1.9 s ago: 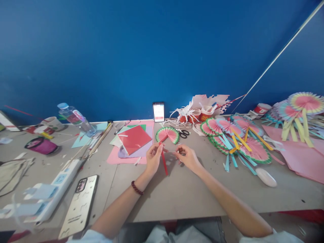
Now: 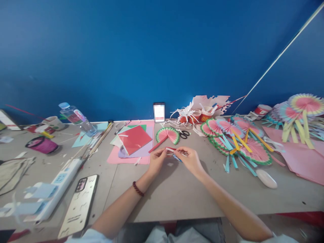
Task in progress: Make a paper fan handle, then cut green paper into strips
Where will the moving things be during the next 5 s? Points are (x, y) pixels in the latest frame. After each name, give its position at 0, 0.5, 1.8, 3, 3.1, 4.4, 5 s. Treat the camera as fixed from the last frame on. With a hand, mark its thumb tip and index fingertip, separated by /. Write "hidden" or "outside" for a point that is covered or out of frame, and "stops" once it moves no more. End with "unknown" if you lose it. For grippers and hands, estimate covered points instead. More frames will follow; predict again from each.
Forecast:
red paper handle strip: (171, 149) (171, 150) (171, 151) (171, 152) (171, 152) (178, 149) (175, 149)
thin roll of double-sided tape: (177, 157) (178, 158) (178, 158) (181, 152) (181, 151) (182, 156) (185, 150)
left hand: (169, 149)/(172, 150) (170, 149)/(173, 151) (172, 150)/(173, 152) (169, 148)/(171, 152) (168, 148)/(171, 152) (172, 155)/(173, 157) (171, 156)/(169, 161)

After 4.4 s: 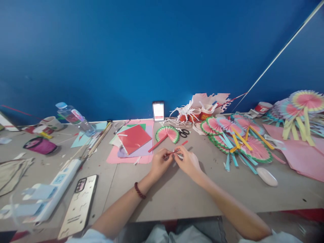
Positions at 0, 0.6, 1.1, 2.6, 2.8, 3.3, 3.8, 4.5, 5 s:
red paper handle strip: (178, 148) (175, 148) (175, 145) (195, 159) (183, 156) (176, 148) (175, 153) (171, 155) (172, 150)
thin roll of double-sided tape: (182, 155) (185, 148) (185, 148) (192, 140) (191, 137) (197, 141) stops
white tape backing strip: hidden hidden hidden hidden hidden hidden hidden (168, 152) (167, 145)
left hand: (172, 154)/(173, 156) (171, 155)/(169, 160) (172, 155)/(173, 158) (181, 167)/(183, 168) (180, 161)/(181, 165) (172, 151)/(175, 155) (173, 153)/(176, 153) (165, 145)/(164, 145) (168, 150)/(170, 149)
right hand: (176, 154)/(174, 152) (176, 153)/(174, 151) (177, 153)/(173, 151) (187, 142)/(187, 140) (191, 139)/(189, 134) (192, 144)/(190, 141) (179, 149)/(176, 147) (170, 156)/(171, 157) (172, 152)/(172, 152)

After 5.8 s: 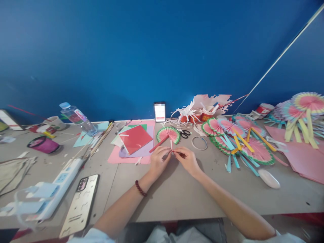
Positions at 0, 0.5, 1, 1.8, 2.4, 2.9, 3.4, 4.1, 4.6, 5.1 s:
red paper handle strip: (175, 152) (175, 153) (175, 152) (174, 152) (173, 150) (174, 150) (174, 146) (173, 152) (169, 149) (170, 145)
white tape backing strip: (171, 144) (172, 146) (171, 146) (169, 145) (161, 144) (166, 143) (161, 143) (175, 154) (179, 143) (190, 111)
left hand: (171, 151)/(173, 151) (170, 152)/(173, 152) (171, 152)/(173, 152) (168, 150)/(170, 152) (157, 142)/(157, 145) (167, 146)/(165, 144) (160, 143)/(159, 146) (177, 155)/(175, 157) (173, 150)/(172, 150) (171, 151)/(168, 148)
right hand: (175, 153)/(172, 153) (174, 153)/(171, 154) (175, 154)/(172, 153) (172, 154)/(170, 153) (174, 152)/(174, 151) (174, 152)/(173, 152) (176, 149)/(176, 150) (175, 149)/(177, 150) (180, 144)/(180, 146) (190, 112)/(187, 112)

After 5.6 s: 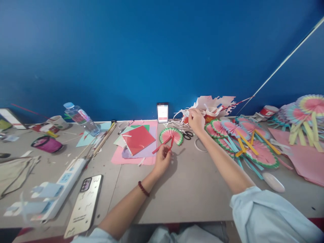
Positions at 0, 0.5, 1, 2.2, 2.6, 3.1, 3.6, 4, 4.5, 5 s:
pleated watermelon paper fan: (171, 136) (171, 136) (171, 135) (174, 135) (173, 134) (177, 136) stops
left hand: (172, 151)/(170, 150) (173, 150)/(174, 151) (167, 147)/(168, 147) (165, 148)/(168, 144) (165, 149)/(169, 144) (164, 148)/(168, 142) (166, 150)/(172, 143) stops
right hand: (190, 114)/(186, 112) (181, 138)/(179, 139) (175, 142)/(175, 134) (175, 140)/(176, 140) (174, 141)/(175, 139) (173, 143)/(177, 137) (172, 144)/(177, 138) (172, 144)/(177, 138) stops

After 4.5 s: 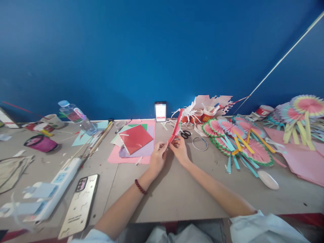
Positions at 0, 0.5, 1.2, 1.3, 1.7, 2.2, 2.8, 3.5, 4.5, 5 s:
left hand: (164, 149)/(170, 142) (164, 149)/(170, 142) (166, 150)/(169, 143) (165, 150)/(170, 143) (165, 151)/(171, 143) (167, 151)/(172, 144) (166, 146)/(164, 147) (165, 146)/(164, 146) stops

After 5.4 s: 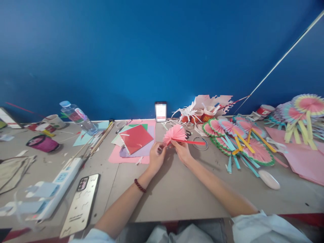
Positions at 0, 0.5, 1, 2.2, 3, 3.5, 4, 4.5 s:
red paper handle strip: (166, 146) (164, 158) (165, 157) (168, 147) (170, 145) (167, 144) (168, 144) (166, 152)
right hand: (171, 140)/(171, 141) (168, 142)/(169, 144) (169, 142)/(171, 142) (169, 141)/(172, 141) (177, 137)/(183, 132) (183, 133)/(190, 127) (173, 142)/(177, 144) (171, 146)/(169, 148)

